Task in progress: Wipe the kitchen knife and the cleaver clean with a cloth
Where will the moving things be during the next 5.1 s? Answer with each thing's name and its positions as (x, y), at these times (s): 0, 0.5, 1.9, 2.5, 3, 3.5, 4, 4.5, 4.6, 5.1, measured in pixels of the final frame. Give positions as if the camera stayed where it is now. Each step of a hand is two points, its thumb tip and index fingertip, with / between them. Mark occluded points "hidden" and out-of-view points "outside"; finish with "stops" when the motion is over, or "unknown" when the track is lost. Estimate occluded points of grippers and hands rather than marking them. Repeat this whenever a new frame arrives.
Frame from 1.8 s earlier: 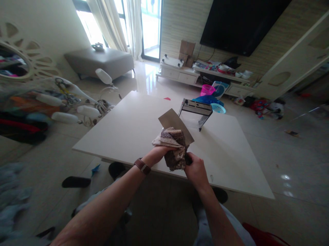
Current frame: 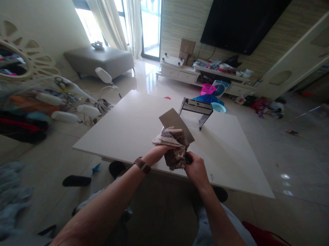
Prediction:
steel cleaver with black handle: (181, 126) (180, 126) (180, 127) (180, 127) (180, 127) (181, 127) (180, 130) (174, 136) (174, 136) (179, 133)
brown and cream patterned cloth: (173, 145) (172, 144) (172, 144) (172, 144) (172, 144) (172, 143) (168, 139) (145, 124) (140, 122) (163, 132)
left hand: (179, 147)/(177, 141) (178, 146)/(176, 139) (178, 146)/(177, 139) (179, 146)/(177, 138) (178, 146)/(178, 138) (179, 146)/(177, 138) (175, 140)/(173, 136) (149, 121)/(148, 118) (144, 119)/(143, 116) (165, 129)/(164, 125)
right hand: (183, 161)/(182, 161) (184, 164)/(183, 162) (187, 162)/(184, 161) (187, 162)/(184, 161) (187, 161)/(184, 161) (189, 155)/(184, 161) (188, 151)/(187, 165) (178, 161)/(180, 164) (179, 161)/(181, 164) (180, 159)/(181, 161)

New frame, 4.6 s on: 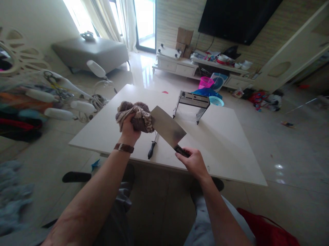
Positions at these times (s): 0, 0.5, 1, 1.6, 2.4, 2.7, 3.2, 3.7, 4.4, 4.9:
steel cleaver with black handle: (170, 129) (176, 126) (168, 129) (176, 122) (177, 121) (177, 120) (178, 119) (177, 119) (178, 119) (176, 123)
brown and cream patterned cloth: (135, 116) (159, 126) (137, 116) (164, 131) (150, 120) (168, 132) (169, 133) (169, 134) (167, 133) (159, 127)
left hand: (139, 113)/(138, 109) (161, 123)/(160, 119) (141, 113)/(140, 110) (170, 128)/(169, 126) (149, 115)/(150, 112) (173, 132)/(172, 128) (176, 135)/(174, 130) (176, 136)/(175, 130) (175, 135)/(172, 128) (166, 125)/(163, 121)

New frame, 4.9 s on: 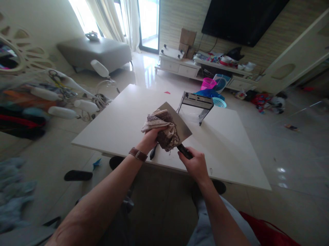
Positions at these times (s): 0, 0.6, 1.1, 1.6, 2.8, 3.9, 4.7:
steel cleaver with black handle: (179, 124) (171, 130) (189, 121) (182, 120) (190, 118) (179, 122) (183, 121)
brown and cream patterned cloth: (162, 128) (145, 119) (152, 117) (162, 129) (165, 126) (164, 128) (169, 135)
left hand: (169, 126)/(166, 121) (148, 114)/(145, 111) (144, 115)/(144, 111) (158, 126)/(159, 123) (159, 126)/(160, 123) (168, 125)/(167, 122) (174, 135)/(175, 130)
right hand: (179, 152)/(180, 154) (178, 157)/(177, 156) (189, 150)/(187, 151) (192, 152)/(183, 155) (192, 146)/(190, 148) (185, 149)/(183, 152) (187, 147)/(186, 151)

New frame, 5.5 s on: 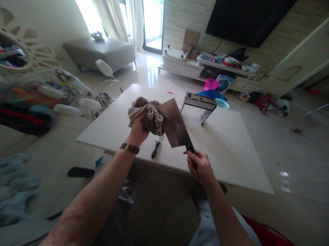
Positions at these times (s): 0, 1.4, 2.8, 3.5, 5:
steel cleaver with black handle: (175, 126) (187, 121) (185, 118) (182, 123) (200, 148)
brown and cream patterned cloth: (147, 115) (164, 126) (175, 140) (169, 133) hidden
left hand: (150, 110)/(150, 107) (166, 123)/(167, 121) (181, 142)/(179, 129) (177, 133)/(175, 128) unknown
right hand: (187, 151)/(185, 155) (194, 146)/(190, 149) (190, 147)/(193, 153) (187, 148)/(186, 152) (193, 145)/(194, 148)

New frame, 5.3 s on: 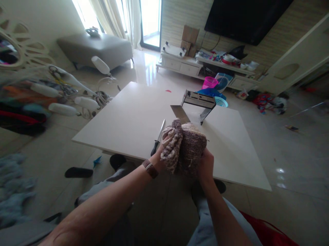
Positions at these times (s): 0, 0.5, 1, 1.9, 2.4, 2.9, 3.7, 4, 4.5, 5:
steel cleaver with black handle: (180, 115) (172, 119) (169, 115) (177, 111) (177, 116) (177, 121) (196, 132) (197, 134) (200, 131) (203, 126)
brown and cream patterned cloth: (183, 145) (185, 147) (182, 143) (181, 142) (189, 143) (207, 142) (206, 144) (206, 145) (211, 144) (210, 141)
left hand: (176, 132)/(177, 131) (182, 135)/(187, 140) (183, 134)/(181, 127) (185, 139)/(182, 131) (174, 127)/(176, 129) (182, 136)/(169, 138) (189, 157)/(178, 152) (184, 159)/(180, 154) (187, 153)/(184, 154) (189, 151)/(187, 152)
right hand: (193, 150)/(193, 153) (190, 153)/(191, 158) (186, 149)/(186, 147) (185, 150)/(185, 145) (205, 147)/(198, 143) (210, 141)/(213, 138) unknown

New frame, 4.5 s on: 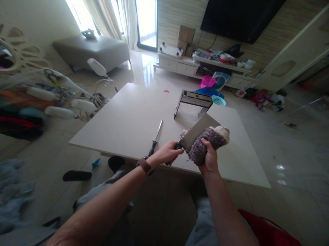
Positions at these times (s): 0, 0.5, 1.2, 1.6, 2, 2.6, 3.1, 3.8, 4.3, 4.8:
steel cleaver with black handle: (196, 131) (199, 125) (197, 123) (197, 121) (196, 123) stops
brown and cream patterned cloth: (207, 143) (206, 140) (203, 141) (200, 142) (200, 142) (202, 141) (199, 141) stops
left hand: (184, 153)/(181, 153) (185, 151)/(183, 152) (183, 151)/(184, 151) (181, 151)/(182, 150) (183, 152)/(183, 151) (181, 150)/(183, 147) (182, 152)/(186, 144) stops
right hand: (201, 139)/(203, 137) (195, 140)/(200, 135) (193, 140)/(198, 135) (188, 143)/(192, 136) (187, 143)/(194, 137) (189, 143)/(197, 134) (186, 144)/(193, 136) stops

